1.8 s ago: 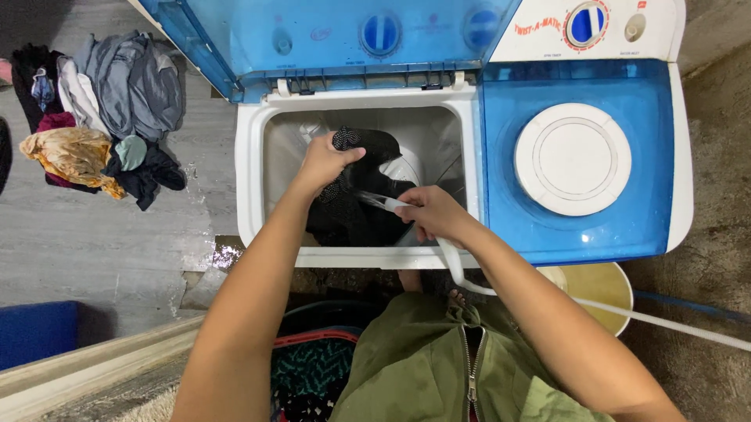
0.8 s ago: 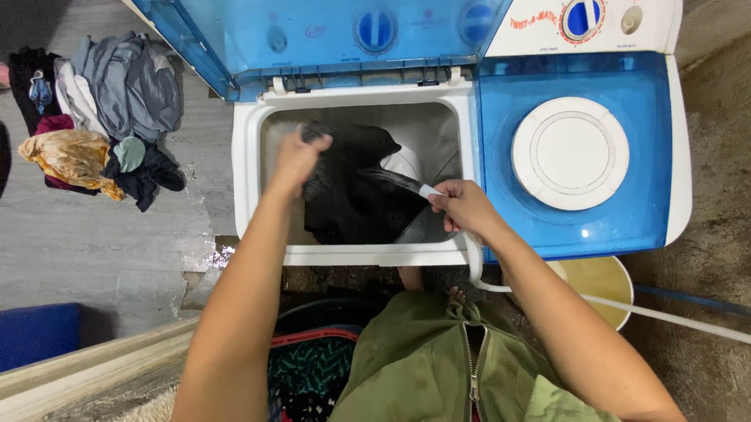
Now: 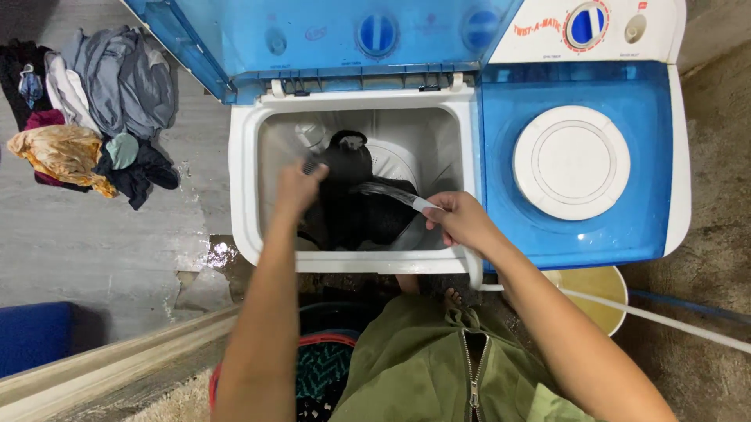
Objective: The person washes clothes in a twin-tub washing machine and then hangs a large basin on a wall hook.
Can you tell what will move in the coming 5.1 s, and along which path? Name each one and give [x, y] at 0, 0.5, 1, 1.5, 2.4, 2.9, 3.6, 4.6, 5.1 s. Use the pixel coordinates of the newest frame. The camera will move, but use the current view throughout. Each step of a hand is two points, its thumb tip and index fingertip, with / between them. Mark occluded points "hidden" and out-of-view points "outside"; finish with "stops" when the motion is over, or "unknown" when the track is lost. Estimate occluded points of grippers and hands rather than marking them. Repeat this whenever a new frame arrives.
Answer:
white water hose: [475, 270] [466, 275] [431, 278] [428, 275] [433, 269] stops
left hand: [327, 167]/[315, 167] [342, 184]/[343, 196] [346, 169]/[358, 183] [349, 182]/[355, 180] [350, 188]/[345, 184] [353, 190]/[346, 183] [354, 188]/[351, 179] [362, 189]/[351, 180] [362, 185]/[350, 181]
right hand: [425, 211]/[422, 217] [408, 207]/[407, 214] [376, 223]/[380, 227] [378, 204]/[381, 209] [393, 172]/[393, 172] [384, 176]/[385, 177] [380, 174]/[382, 173] [390, 163]/[394, 161] [387, 164]/[390, 162]

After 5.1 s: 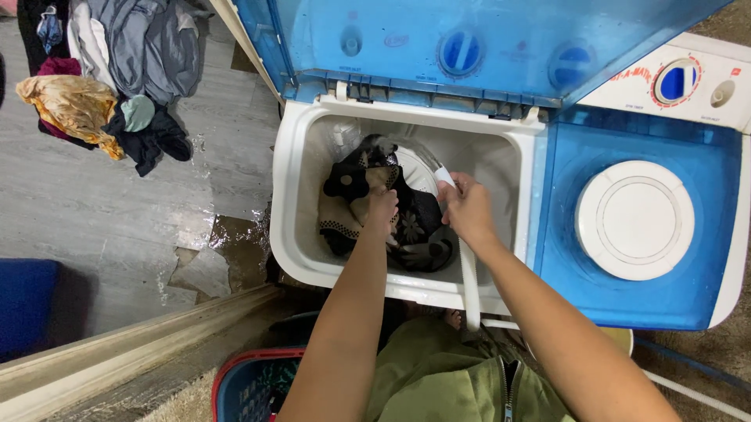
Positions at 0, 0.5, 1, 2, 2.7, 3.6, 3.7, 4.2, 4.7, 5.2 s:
white water hose: [472, 295] [471, 295] [472, 295] [477, 299] [471, 311] [480, 309] [479, 308] [453, 306] stops
black and beige patterned garment: [387, 206] [388, 206] [389, 205] [379, 211] [369, 226] [375, 222] [371, 219] [358, 209] [362, 200] [361, 196]
left hand: [396, 193]/[382, 186] [395, 193]/[383, 187] [393, 192]/[384, 185] [331, 179]/[327, 169] [338, 196]/[332, 187] [353, 181]/[352, 182] [337, 181]/[337, 180] [326, 188]/[324, 178] [355, 184]/[360, 183] [398, 207]/[390, 195]
right hand: [441, 182]/[441, 180] [444, 181]/[443, 179] [442, 184]/[442, 184] [421, 228]/[422, 230] [423, 237]/[424, 241] [419, 219]/[422, 208] [419, 216]/[420, 205] [384, 228]/[387, 223] [387, 217]/[391, 210] [387, 228]/[397, 211]

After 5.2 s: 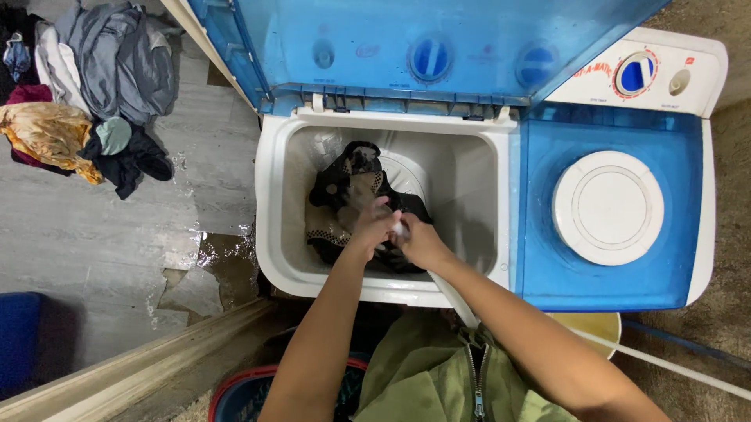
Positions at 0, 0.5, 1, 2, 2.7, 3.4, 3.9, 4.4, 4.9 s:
white water hose: [458, 305] [471, 310] [504, 309] [482, 308] [483, 306] [500, 312] [509, 311] [508, 311] [469, 304]
black and beige patterned garment: [358, 199] [358, 199] [369, 217] [364, 216] [367, 215] [367, 211] [369, 210] [370, 211] [356, 222]
left hand: [398, 213]/[389, 201] [372, 207]/[371, 204] [349, 206]/[347, 199] [357, 214]/[355, 203] [360, 217]/[355, 204] [358, 216]/[357, 208] [357, 217]/[357, 205] [356, 219]/[358, 204] [368, 206]/[366, 198]
right hand: [390, 235]/[399, 217] [437, 231]/[435, 224] [459, 177]/[460, 163] [412, 183]/[410, 167] [415, 191]/[414, 177] [445, 227]/[444, 220] [465, 220]/[467, 211] [470, 209]/[474, 197] [392, 211]/[398, 189]

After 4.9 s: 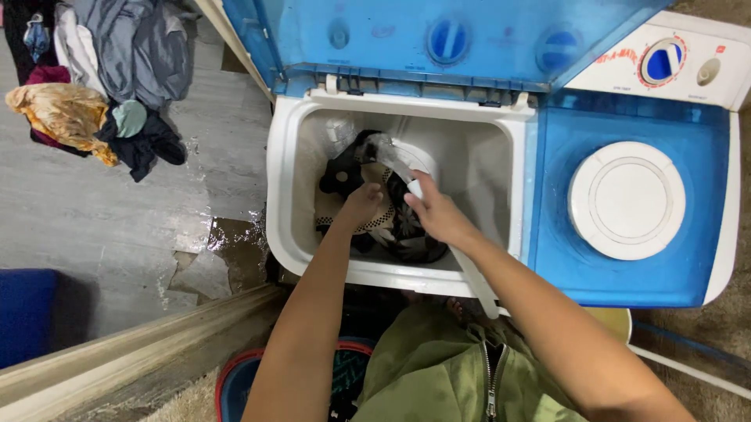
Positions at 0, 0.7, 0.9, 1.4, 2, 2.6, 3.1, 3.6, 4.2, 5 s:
white water hose: [481, 291] [446, 295] [448, 296] [454, 286] [510, 277] [510, 279] [508, 280] [461, 278] [442, 275] [419, 281]
left hand: [381, 193]/[379, 185] [369, 233]/[364, 217] [361, 238]/[355, 221] [327, 157]/[325, 122] [462, 142]/[483, 114] [431, 146]/[455, 111] [436, 151]/[436, 105] [319, 159]/[315, 118] [324, 157]/[318, 120] [315, 145]/[302, 103]
right hand: [407, 195]/[414, 174] [380, 193]/[389, 183] [382, 195]/[390, 186] [399, 181]/[407, 171] [471, 145]/[473, 135] [465, 143]/[468, 138] [438, 159]/[441, 145] [369, 172]/[371, 154] [350, 165]/[347, 147] [336, 184]/[331, 165]

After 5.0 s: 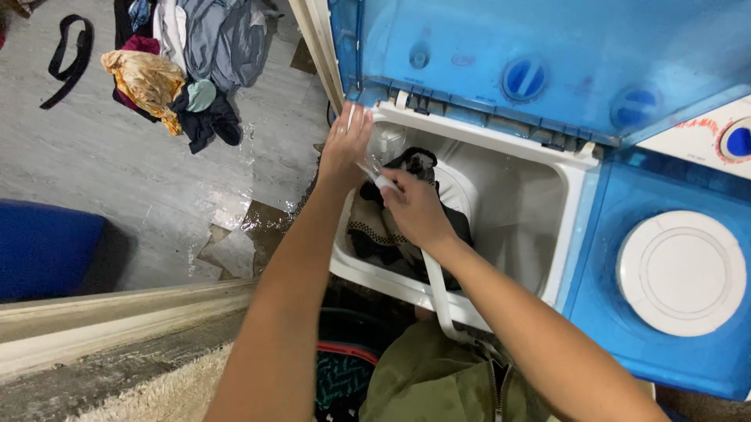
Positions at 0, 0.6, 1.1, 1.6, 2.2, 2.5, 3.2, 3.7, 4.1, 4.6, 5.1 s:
white water hose: [440, 299] [508, 330] [570, 382] [620, 413] [547, 401] [535, 385] [498, 368] [498, 364] [511, 364] [490, 353] [507, 344]
left hand: [367, 151]/[365, 111] [363, 246]/[350, 212] [514, 311]/[504, 291] [458, 293]/[462, 280] [458, 281]/[462, 262] [398, 264]/[375, 227] [396, 241]/[380, 222] [399, 239]/[373, 209] [387, 242]/[379, 209] [380, 221]/[369, 189] [378, 223]/[375, 191]
right hand: [382, 190]/[381, 172] [442, 260]/[435, 251] [546, 308]/[529, 300] [574, 335]/[561, 322] [491, 310]/[484, 295] [461, 300]/[453, 282] [429, 286]/[422, 266] [440, 284]/[433, 266] [440, 284]/[433, 263] [428, 268]/[422, 248] [463, 249]/[458, 233]

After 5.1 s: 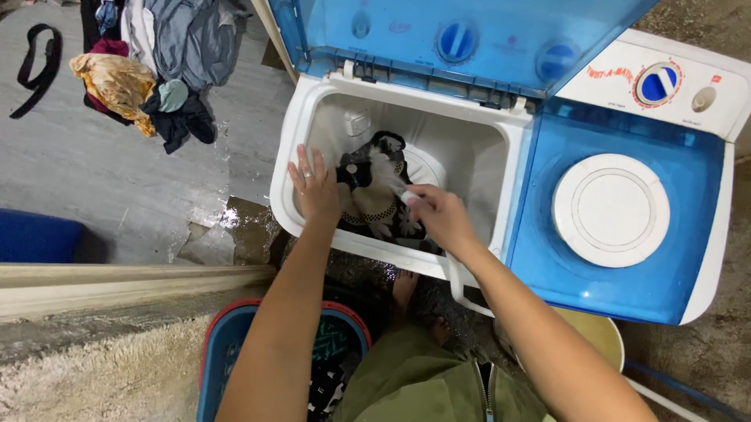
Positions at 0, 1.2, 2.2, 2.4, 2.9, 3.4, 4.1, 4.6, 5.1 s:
white water hose: [456, 286] [494, 309] [520, 321] [530, 313] [544, 316] [542, 303] [533, 300] [543, 309] [532, 317]
left hand: [340, 195]/[336, 165] [471, 225]/[463, 198] [492, 241]/[490, 194] [499, 200]/[493, 173] [511, 212]/[499, 178] [513, 153]/[499, 144] [515, 161]/[501, 157] [488, 269]/[478, 249] [446, 264]/[443, 256]
right hand: [410, 201]/[407, 189] [496, 217]/[506, 205] [506, 237]/[513, 243] [514, 226]/[519, 231] [521, 216]/[523, 223] [535, 202]/[537, 207] [528, 195]/[528, 200] [518, 232]/[518, 236] [482, 254]/[481, 257]

